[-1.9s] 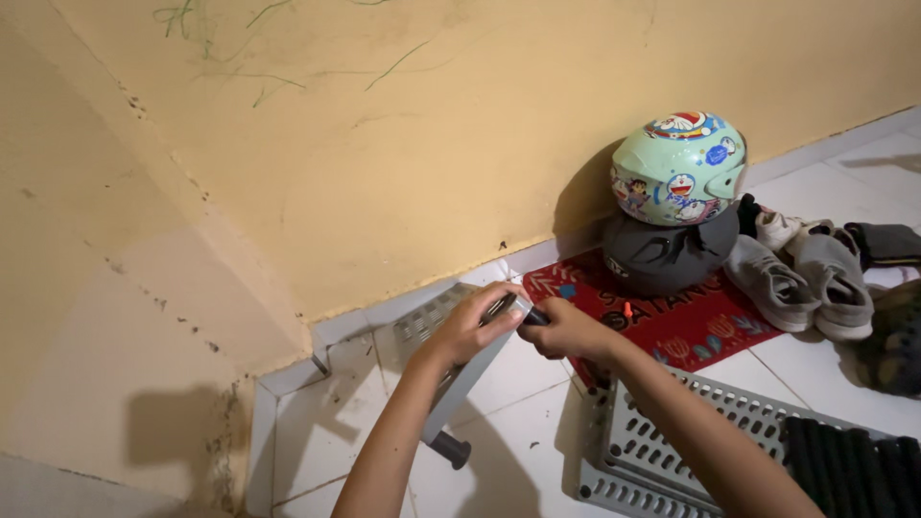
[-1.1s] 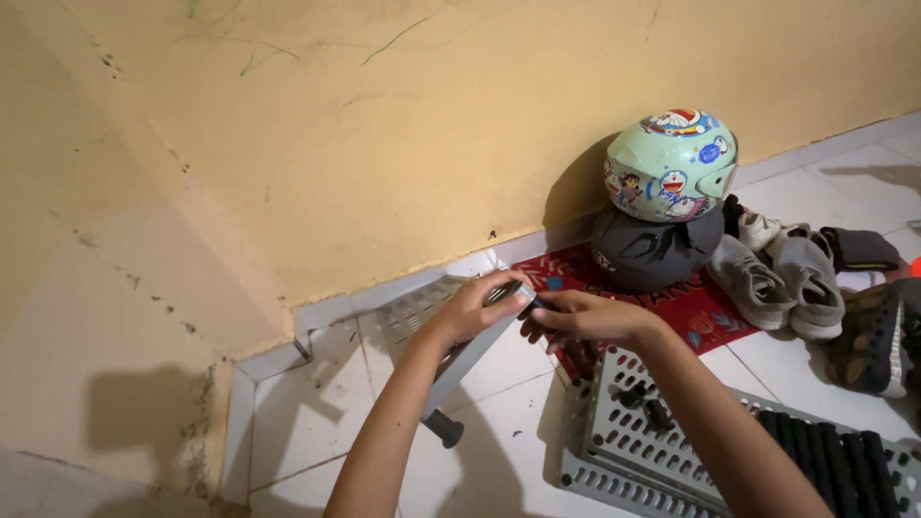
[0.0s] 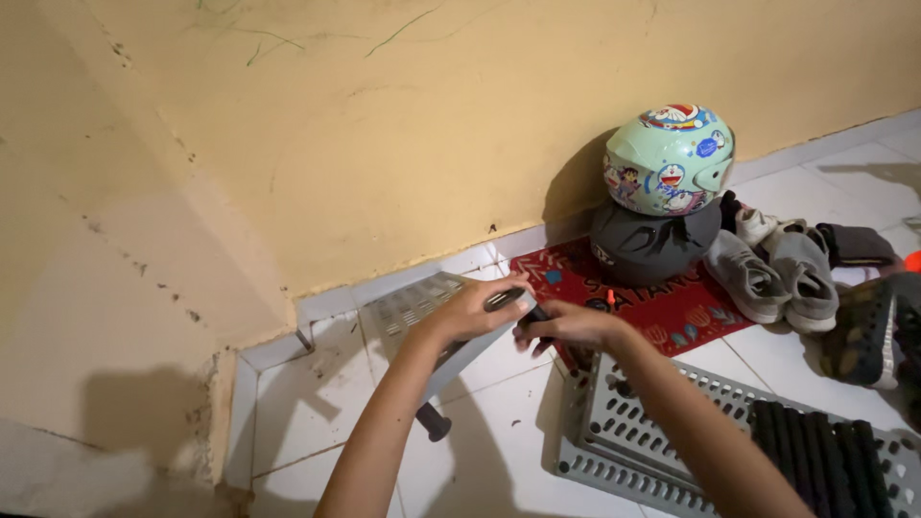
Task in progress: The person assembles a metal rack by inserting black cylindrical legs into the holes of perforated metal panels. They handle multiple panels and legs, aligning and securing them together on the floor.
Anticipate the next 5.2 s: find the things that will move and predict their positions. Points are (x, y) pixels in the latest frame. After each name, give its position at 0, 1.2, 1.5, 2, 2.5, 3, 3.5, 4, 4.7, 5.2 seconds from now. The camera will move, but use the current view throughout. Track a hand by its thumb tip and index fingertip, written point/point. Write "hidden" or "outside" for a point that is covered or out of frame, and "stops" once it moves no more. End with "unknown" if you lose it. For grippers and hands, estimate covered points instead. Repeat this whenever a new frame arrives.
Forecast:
gray perforated rack panel: (435, 328) (433, 304) (426, 299) (439, 298) (439, 304) (431, 301) (431, 303) (429, 300) (438, 296) (433, 287)
short black cylindrical leg: (535, 318) (534, 282) (515, 288) (533, 291) (534, 307) (524, 301) (523, 300) (515, 306) (527, 301) (516, 290)
left hand: (526, 310)/(529, 287) (514, 289)/(494, 263) (496, 299)/(478, 275) (516, 300)/(493, 285) (514, 307)/(493, 290) (502, 311)/(484, 288) (506, 305)/(486, 290) (501, 314)/(481, 296) (511, 306)/(492, 282) (518, 255)/(488, 286)
right hand: (518, 332)/(522, 334) (516, 295)/(532, 314) (502, 299)/(541, 313) (527, 300)/(543, 307) (525, 304)/(526, 325) (516, 310)/(527, 329) (515, 310)/(534, 324) (513, 316)/(546, 331) (523, 303)/(538, 308) (508, 297)/(521, 314)

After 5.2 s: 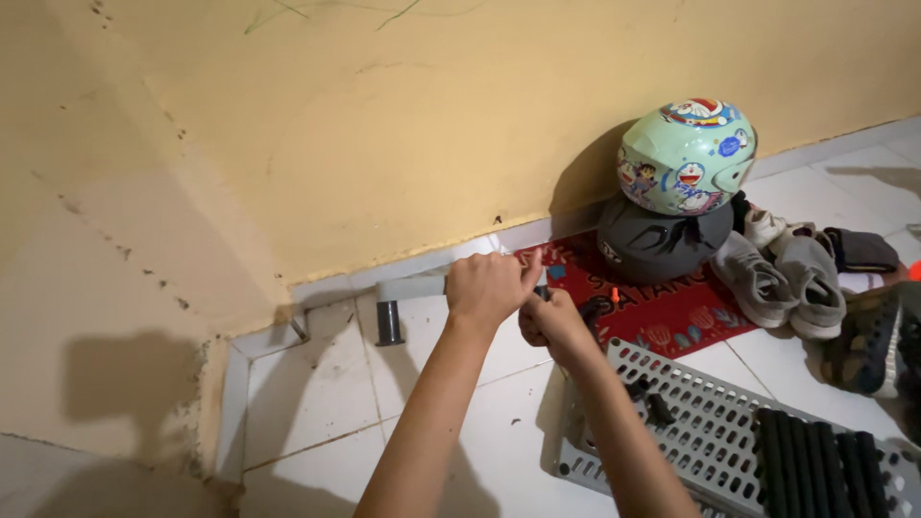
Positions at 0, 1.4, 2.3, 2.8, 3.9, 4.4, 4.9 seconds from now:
gray perforated rack panel: (446, 285) (468, 292) (483, 282) stops
short black cylindrical leg: (389, 322) (389, 322) (500, 366) (521, 343) (497, 351) (500, 355) (500, 359)
short black cylindrical leg: (543, 295) (576, 282) (597, 258) stops
left hand: (539, 255)/(504, 285) (535, 309)/(514, 265) (563, 287)/(533, 291) (570, 269)/(533, 278) (556, 277)/(520, 279) stops
right hand: (523, 297)/(536, 315) (563, 281)/(563, 282) (482, 357)/(518, 372) (508, 343)/(522, 337) (497, 339)/(483, 357) (495, 356)/(503, 335) (496, 376)/(487, 370)

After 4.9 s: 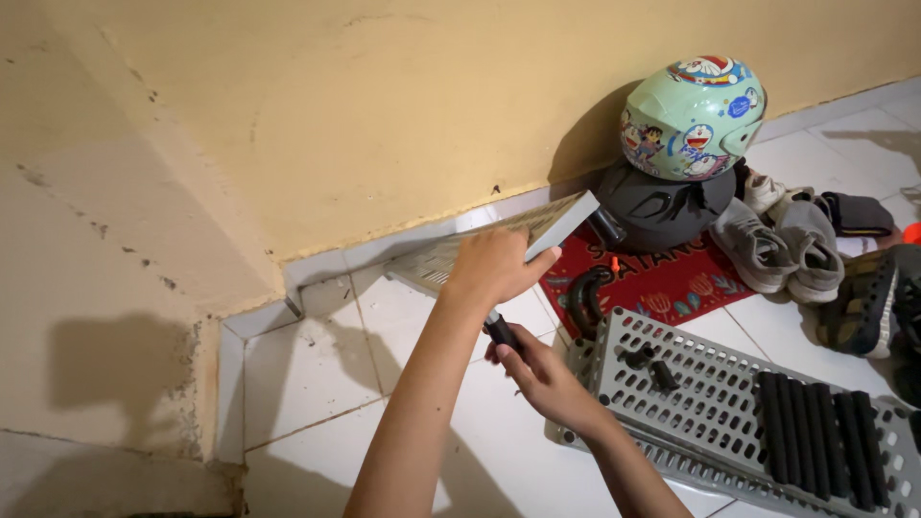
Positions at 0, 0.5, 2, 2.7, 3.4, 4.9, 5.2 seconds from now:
gray perforated rack panel: (482, 253) (500, 254) (482, 298) (472, 280) (472, 279) (474, 274) (469, 270)
short black cylindrical leg: (502, 335) (637, 309) (691, 382) stops
short black cylindrical leg: (606, 227) (606, 227) (628, 318) (603, 267) (602, 256) (620, 282) (616, 282)
left hand: (557, 253)/(521, 256) (557, 265)/(525, 254) (563, 337)/(574, 299) (575, 291)/(572, 265) (570, 282)/(569, 255) (595, 260)/(568, 257) (593, 254)/(567, 255)
right hand: (498, 353)/(488, 346) (622, 320)/(642, 307) (563, 344)/(592, 352) (565, 301)/(576, 295) (567, 298)/(577, 281) (562, 287)/(569, 293) (558, 287)/(569, 281)

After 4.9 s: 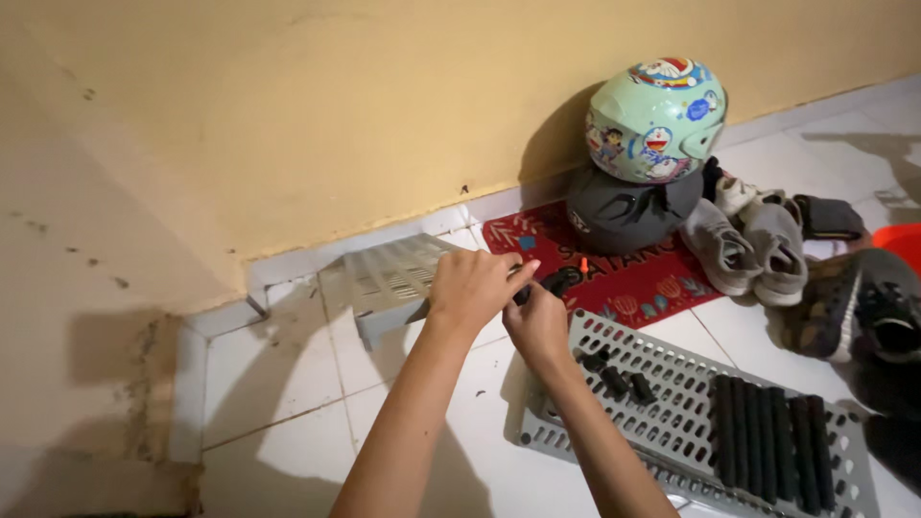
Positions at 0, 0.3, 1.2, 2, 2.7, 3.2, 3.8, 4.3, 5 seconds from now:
gray perforated rack panel: (414, 282) (410, 278) (392, 228) (391, 227) (438, 302) (464, 328) (403, 364) (404, 380) (407, 386)
short black cylindrical leg: (521, 295) (514, 293) (485, 242) (520, 313) (539, 330) (584, 345) (679, 323) (674, 376) (678, 386)
left hand: (533, 268)/(510, 265) (530, 263)/(509, 263) (487, 199)/(472, 212) (489, 173)/(474, 191) (553, 238)/(521, 255) (433, 334)/(442, 333) (442, 394)/(424, 393) (444, 389)/(446, 387) (485, 346)/(506, 324)
right hand: (508, 295)/(516, 300) (504, 295)/(517, 289) (460, 244)/(472, 257) (506, 303)/(516, 318) (547, 299)/(513, 298) (571, 318)/(559, 320) (666, 298)/(667, 313) (667, 380)/(663, 365) (748, 304)/(699, 316)

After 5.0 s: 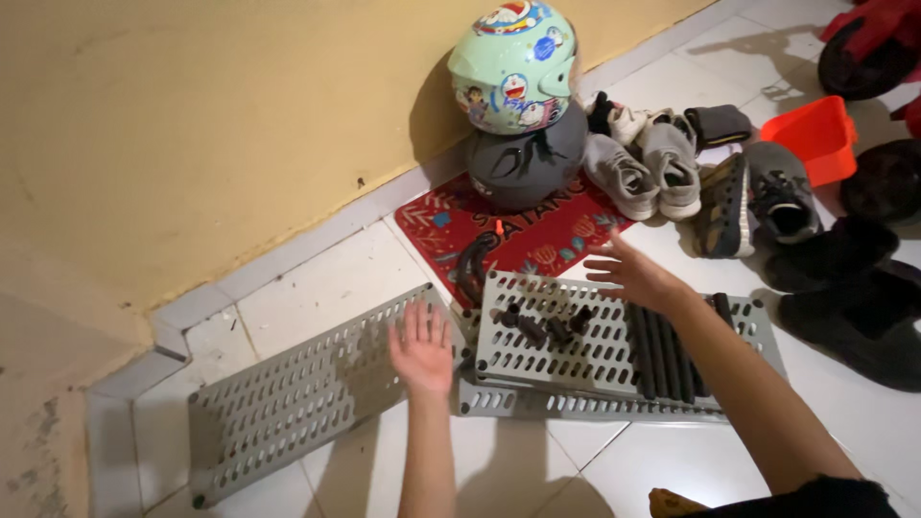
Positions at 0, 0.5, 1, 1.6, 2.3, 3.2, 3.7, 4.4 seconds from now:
left hand: (387, 326)/(410, 299) (306, 347)/(354, 303) (96, 467)/(124, 390) (273, 373)/(322, 309) outside/(132, 489) (495, 306)/(541, 293) (452, 285)/(491, 260) (341, 339)/(355, 283)
right hand: (617, 230)/(588, 250) (818, 297)/(723, 258) (869, 342)/(791, 286) (453, 299)/(389, 298) (452, 314)/(423, 305) (562, 297)/(534, 274) (738, 337)/(720, 305) (803, 369)/(776, 320)

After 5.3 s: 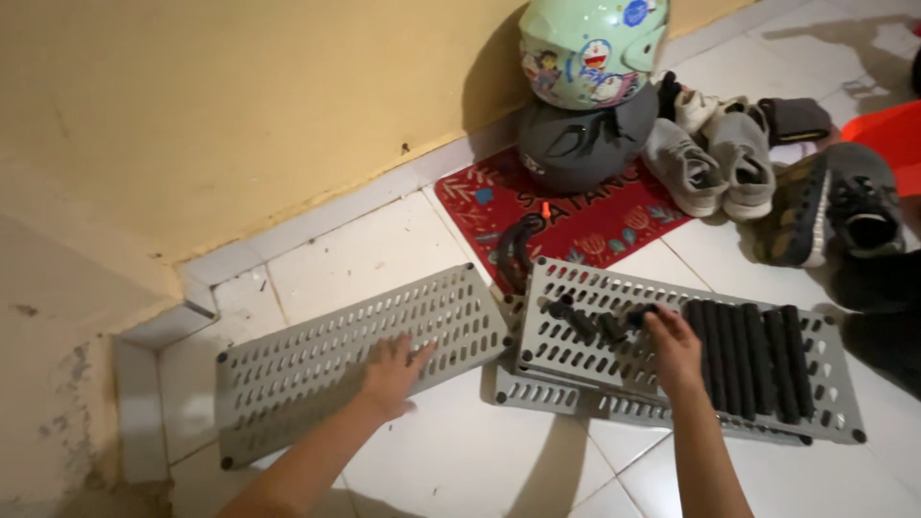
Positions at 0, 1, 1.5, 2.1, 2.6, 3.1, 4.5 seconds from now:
gray perforated rack panel: (360, 363) (288, 392) (304, 405) (307, 406) (306, 405) (312, 403) (392, 376)
short black cylindrical leg: (640, 315) (466, 311) (467, 308) (452, 304) (452, 299) (469, 298) (457, 272)
left hand: (415, 413)/(431, 345) (325, 342)/(338, 320) (377, 344)/(369, 332) (380, 346)/(372, 335) (377, 347)/(372, 335) (376, 349)/(371, 339) (422, 331)/(424, 301)
right hand: (652, 318)/(655, 306) (477, 317)/(483, 296) (478, 314)/(490, 298) (472, 313)/(474, 292) (475, 307)/(479, 286) (495, 283)/(486, 293) (467, 270)/(479, 279)

